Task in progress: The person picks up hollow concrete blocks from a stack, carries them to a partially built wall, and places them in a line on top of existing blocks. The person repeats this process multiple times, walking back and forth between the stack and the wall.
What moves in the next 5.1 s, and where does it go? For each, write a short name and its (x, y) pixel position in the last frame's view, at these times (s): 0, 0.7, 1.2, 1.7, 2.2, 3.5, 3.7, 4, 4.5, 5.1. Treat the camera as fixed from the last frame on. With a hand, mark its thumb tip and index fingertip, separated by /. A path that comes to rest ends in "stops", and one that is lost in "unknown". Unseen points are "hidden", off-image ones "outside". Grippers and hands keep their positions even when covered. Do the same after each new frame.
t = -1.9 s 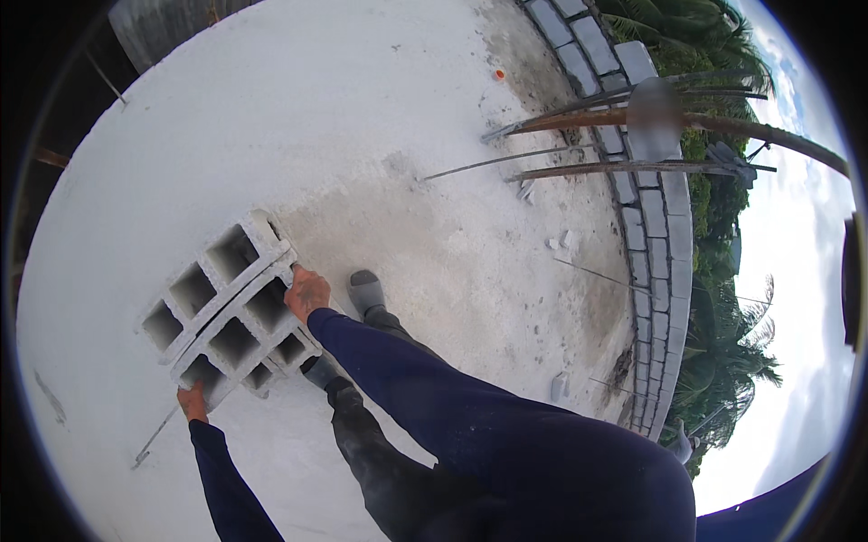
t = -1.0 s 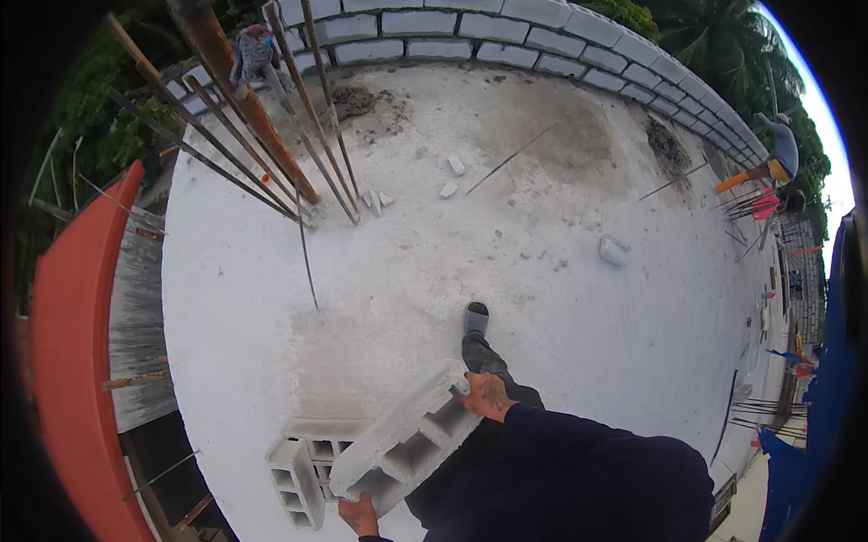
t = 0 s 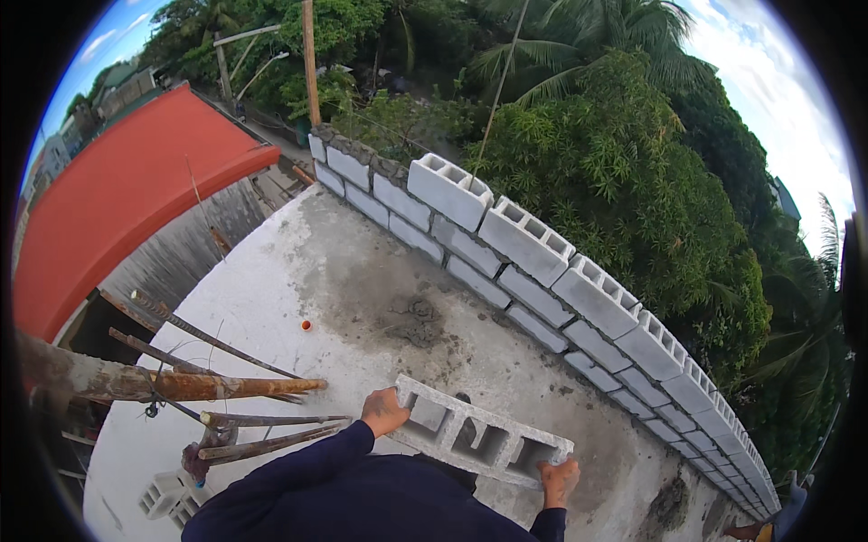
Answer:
gray hollow concrete block: (480, 438) (389, 238) (344, 157) (370, 145) (380, 152) stops
left hand: (405, 414)/(395, 405) (328, 249)/(319, 251) (301, 153)/(296, 152) (340, 133)/(338, 134) (354, 139)/(349, 140) (359, 145)/(351, 146) stops
right hand: (543, 466)/(560, 462) (451, 232)/(460, 229) (389, 167)/(399, 169) (397, 159)/(410, 164) (405, 166)/(417, 173) stops

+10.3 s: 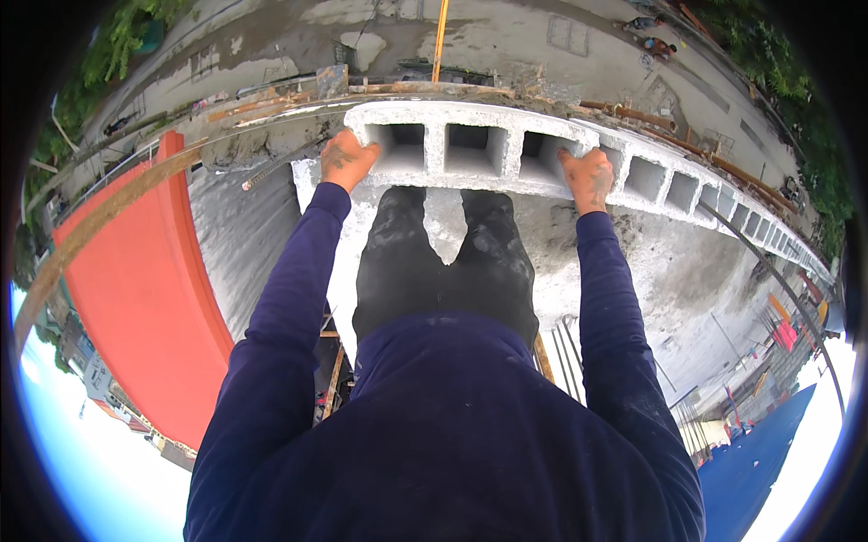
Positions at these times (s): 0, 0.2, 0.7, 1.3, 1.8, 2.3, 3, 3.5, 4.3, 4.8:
left hand: (376, 146)/(352, 146) (373, 147)/(349, 147) (360, 150)/(345, 141) (392, 139)/(361, 130) (338, 247)/(326, 240) (319, 223)/(316, 231) (314, 212)/(306, 219) (259, 176)/(254, 166) (393, 84)/(399, 55) (364, 210)/(369, 176)
right hand: (560, 153)/(583, 159) (557, 152)/(580, 163) (611, 128)/(616, 160) (597, 160)/(601, 165) (583, 150)/(611, 156) (610, 163)/(632, 180) (585, 199)/(603, 211) (595, 245)/(600, 248) (485, 368)/(482, 367) (533, 209)/(556, 206)

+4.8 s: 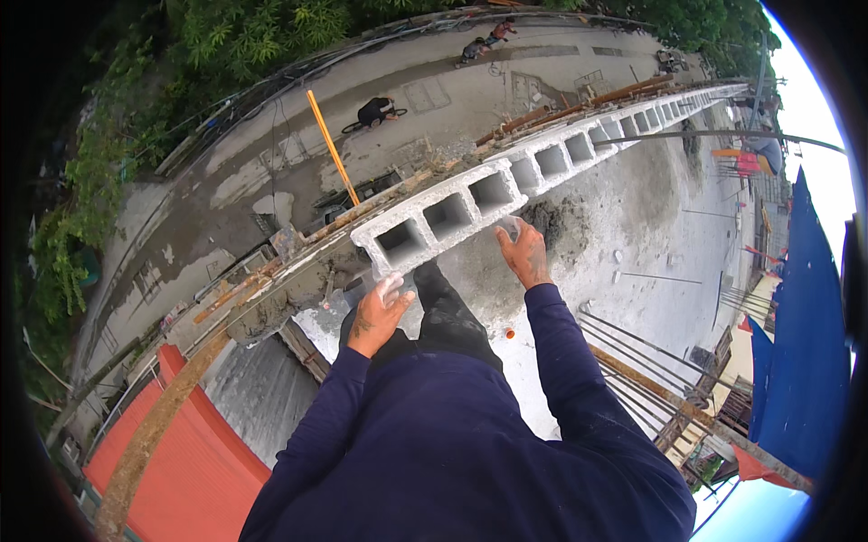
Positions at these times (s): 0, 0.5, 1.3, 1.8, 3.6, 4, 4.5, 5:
left hand: (407, 291)/(393, 273) (388, 265)/(358, 268) (380, 266)/(358, 270) (378, 268)/(363, 269) (380, 259)/(352, 258) (379, 258)/(350, 258) (378, 259)/(350, 259) (382, 266)/(349, 263)
right hand: (501, 230)/(513, 219) (500, 199)/(517, 184) (500, 195)/(516, 179) (500, 194)/(517, 180) (495, 185)/(513, 175) (495, 184)/(512, 173) (495, 186)/(511, 180) (494, 188)/(511, 180)

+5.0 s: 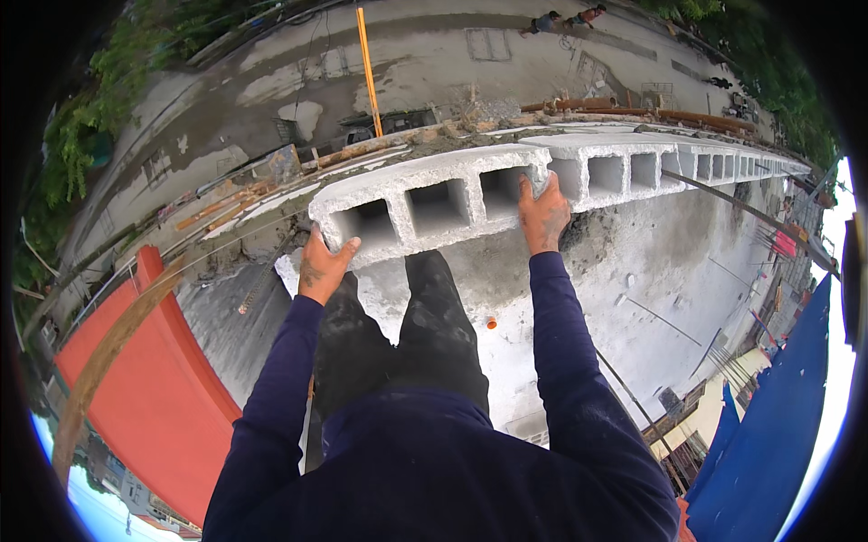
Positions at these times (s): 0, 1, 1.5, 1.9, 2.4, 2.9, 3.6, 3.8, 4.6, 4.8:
gray hollow concrete block: (434, 203) (428, 201) (429, 197) (446, 197) (437, 199) (427, 200) (439, 199) (444, 199) (458, 196) (460, 195)
left hand: (350, 241)/(315, 224) (348, 244)/(312, 222) (348, 241)/(310, 219) (357, 236)/(328, 217) (352, 244)/(314, 221) (347, 246)/(306, 223) (355, 245)/(318, 222) (355, 242)/(319, 218) (359, 237)/(333, 214) (361, 234)/(335, 212)
right hand: (522, 180)/(547, 177) (643, 204)/(624, 221) (560, 153)/(558, 175) (534, 185)/(558, 180) (640, 201)/(626, 228) (555, 175)/(554, 197) (536, 180)/(557, 181) (537, 178)/(561, 177) (543, 184)/(567, 180) (542, 183)/(570, 179)

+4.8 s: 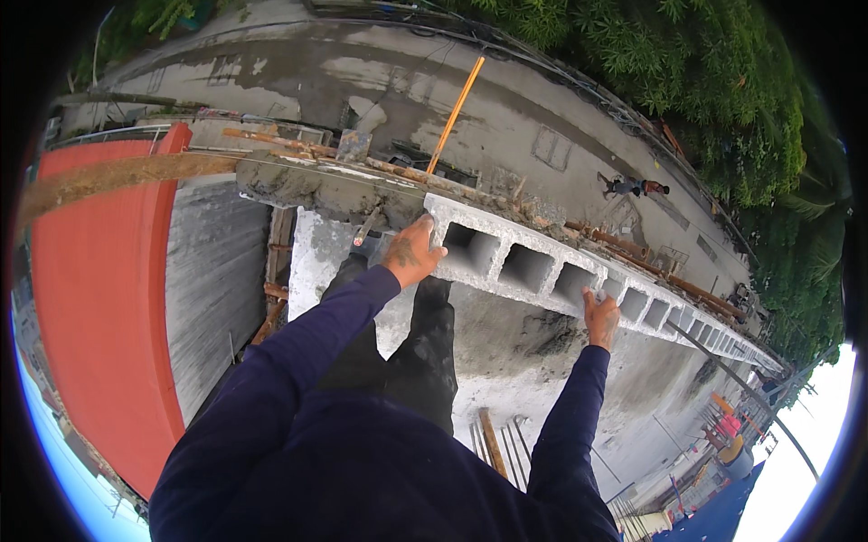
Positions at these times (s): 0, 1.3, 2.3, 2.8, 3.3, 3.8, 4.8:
gray hollow concrete block: (523, 266) (516, 262) (503, 257) (515, 261) (518, 262) stops
left hand: (443, 250)/(427, 218) (436, 256)/(418, 217) (420, 251)/(404, 213) (426, 254)/(409, 217) (439, 253)/(419, 213) (308, 291)/(301, 280) (315, 255)/(306, 245)
right hand: (585, 289)/(603, 296) (576, 287)/(591, 307) (611, 288)/(601, 301) (582, 288)/(594, 291) (580, 290)/(601, 295) (599, 336)/(600, 335) (513, 434)/(511, 432)

